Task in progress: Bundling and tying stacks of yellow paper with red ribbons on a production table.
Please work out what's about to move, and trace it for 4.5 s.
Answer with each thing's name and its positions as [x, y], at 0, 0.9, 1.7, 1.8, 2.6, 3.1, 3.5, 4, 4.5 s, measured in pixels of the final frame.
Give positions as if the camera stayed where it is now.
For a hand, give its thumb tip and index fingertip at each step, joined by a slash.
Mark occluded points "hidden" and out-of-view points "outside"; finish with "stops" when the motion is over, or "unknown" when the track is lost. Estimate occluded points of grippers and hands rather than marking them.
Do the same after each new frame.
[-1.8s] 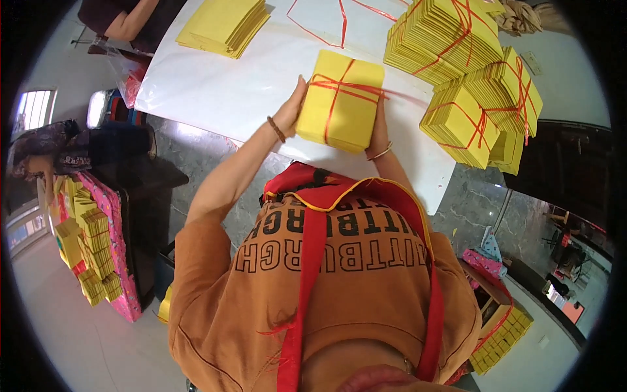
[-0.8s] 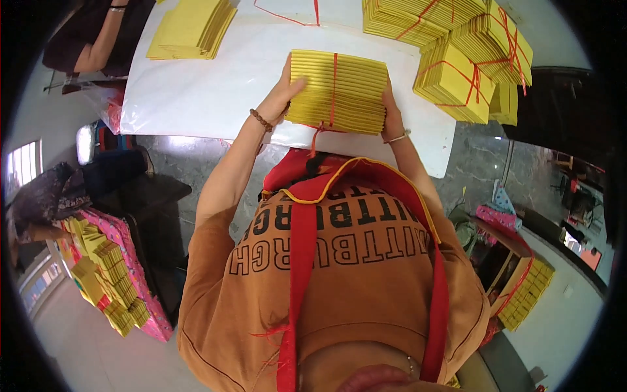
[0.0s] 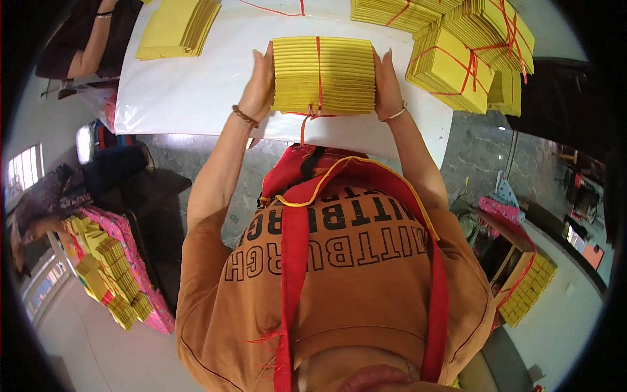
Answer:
yellow paper bundle tied with red ribbon: [323, 76] [322, 61] [324, 58] [324, 57] [308, 46] [304, 48] [306, 43] [303, 42] [301, 38]
left hand: [259, 50]/[275, 44] [255, 50]/[277, 43] [259, 49]/[278, 35] [253, 49]/[277, 37] [295, 41]/[283, 20] [304, 81]/[298, 35] [288, 80]/[290, 31] [302, 92]/[287, 64] [256, 14]/[246, 8]
right hand: [383, 52]/[362, 46] [381, 47]/[369, 31] [356, 79]/[371, 52] [359, 79]/[370, 52] [360, 50]/[354, 39] [326, 61]/[327, 27] [337, 51]/[333, 20] [327, 37]/[327, 11] [325, 7]/outside

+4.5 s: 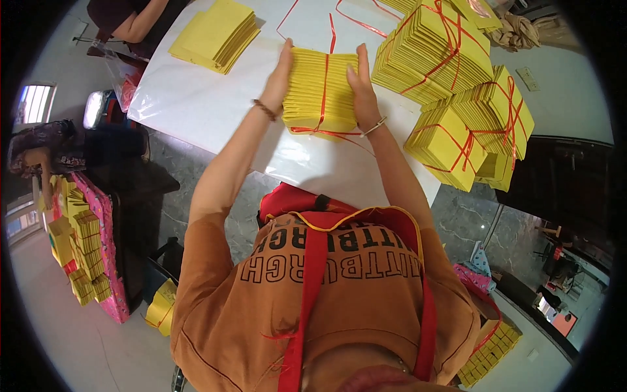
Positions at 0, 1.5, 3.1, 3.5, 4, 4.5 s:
yellow paper bundle tied with red ribbon: [321, 90] [337, 93] [342, 81] [339, 88] [332, 126] [364, 123]
left hand: [290, 55]/[283, 44] [289, 77]/[308, 70] [294, 76]/[316, 77] [293, 78]/[317, 80] [257, 100]/[278, 93] [296, 103]/[319, 100]
right hand: [351, 68]/[363, 49] [378, 93]/[365, 78] [363, 80]/[349, 77] [364, 82]/[347, 77] [353, 152]/[347, 145] [399, 141]/[385, 122]

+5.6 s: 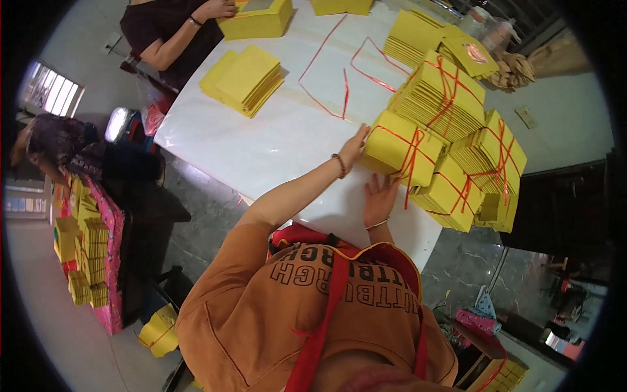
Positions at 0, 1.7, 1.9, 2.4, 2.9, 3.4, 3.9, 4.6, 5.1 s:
left hand: [363, 126]/[371, 131] [360, 259]/[364, 254] [354, 258]/[358, 254] [325, 129]/[332, 132] [396, 41]/[383, 24] [383, 48]/[394, 45] [387, 48]/[397, 49] [403, 31]/[411, 29] [410, 33]/[410, 33]
right hand: [400, 182]/[393, 171] [418, 266]/[415, 260] [407, 262]/[404, 255] [375, 223]/[380, 216] [376, 226]/[392, 227] [373, 233]/[391, 232] stops

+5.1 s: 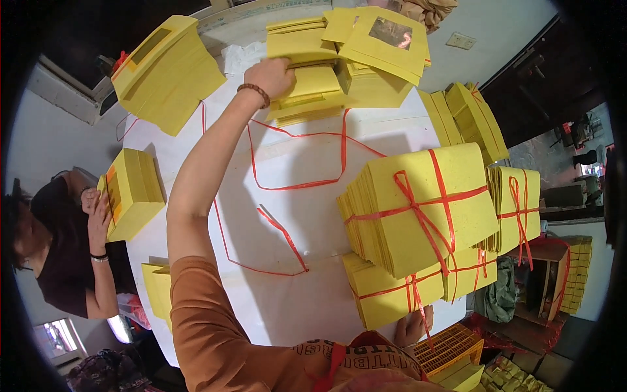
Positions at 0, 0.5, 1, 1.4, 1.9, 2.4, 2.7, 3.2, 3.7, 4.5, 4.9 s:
left hand: [289, 69]/[288, 66] [289, 47]/[281, 22] [282, 49]/[265, 26] [274, 53]/[269, 38] [278, 51]/[276, 41] [282, 49]/[283, 42] [318, 59]/[318, 49] [327, 58]/[323, 44] [322, 55]/[321, 51] [282, 106]/[285, 83] [287, 87]/[279, 71]
right hand: [406, 317]/[421, 304] [408, 317]/[418, 306] [408, 317]/[421, 308] [406, 324]/[413, 317] [405, 322]/[420, 313] [398, 333]/[415, 322] [395, 337]/[413, 324] [391, 341]/[410, 326] [401, 322]/[420, 308] [409, 316]/[419, 308] [407, 317]/[418, 310]

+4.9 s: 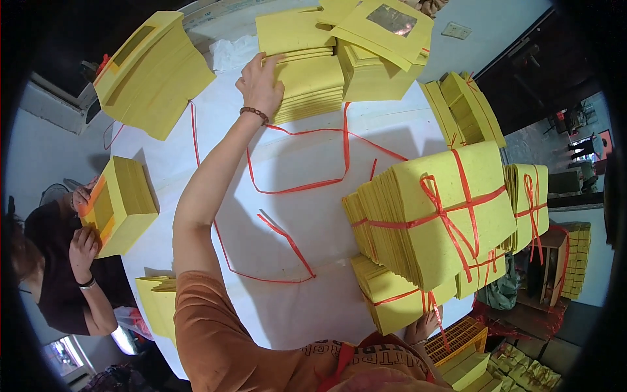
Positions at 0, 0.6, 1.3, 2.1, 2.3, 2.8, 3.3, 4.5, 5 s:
untied stack of folded yellow paper: [308, 87] [301, 89] [308, 90] [309, 334] [327, 352] [331, 344] [330, 338] [325, 340] [312, 368]
left hand: [281, 82]/[271, 64] [286, 84]/[264, 93] [281, 84]/[274, 89] [296, 357]/[237, 332] [320, 378]/[258, 363] [329, 363]/[288, 342] [319, 348]/[290, 339] [305, 368]/[262, 347] [324, 377]/[271, 365]
right hand: [416, 313]/[426, 306] [414, 311]/[429, 301] [412, 311]/[428, 298] [369, 349]/[370, 323] [350, 358]/[350, 306] [360, 356]/[352, 308] [353, 347]/[353, 304] [347, 339]/[334, 317] [356, 360]/[333, 318]

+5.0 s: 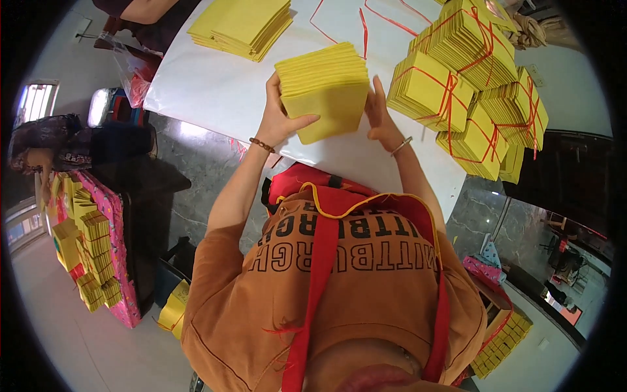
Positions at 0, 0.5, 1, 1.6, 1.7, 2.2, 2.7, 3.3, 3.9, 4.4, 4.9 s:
untied stack of folded yellow paper: [324, 92] [336, 101] [338, 100] [340, 105] [340, 105] [342, 102] [352, 96] [331, 103] [356, 104] [344, 105] [339, 108]
left hand: [320, 118]/[288, 72] [326, 138]/[304, 76] [327, 146]/[310, 81] [329, 136]/[308, 81] [329, 135]/[310, 83] [329, 138]/[318, 89] [323, 118]/[291, 77] [320, 106]/[295, 85] [326, 107]/[318, 83] [327, 108]/[310, 85] [330, 111]/[307, 87]
right hand: [357, 128]/[367, 79] [336, 135]/[354, 84] [335, 135]/[353, 91] [342, 133]/[362, 85] [341, 134]/[357, 86] [338, 130]/[351, 93] [373, 96]/[352, 88] [344, 97]/[331, 94] [365, 91]/[334, 88] [356, 94]/[329, 93] [359, 95]/[333, 92]

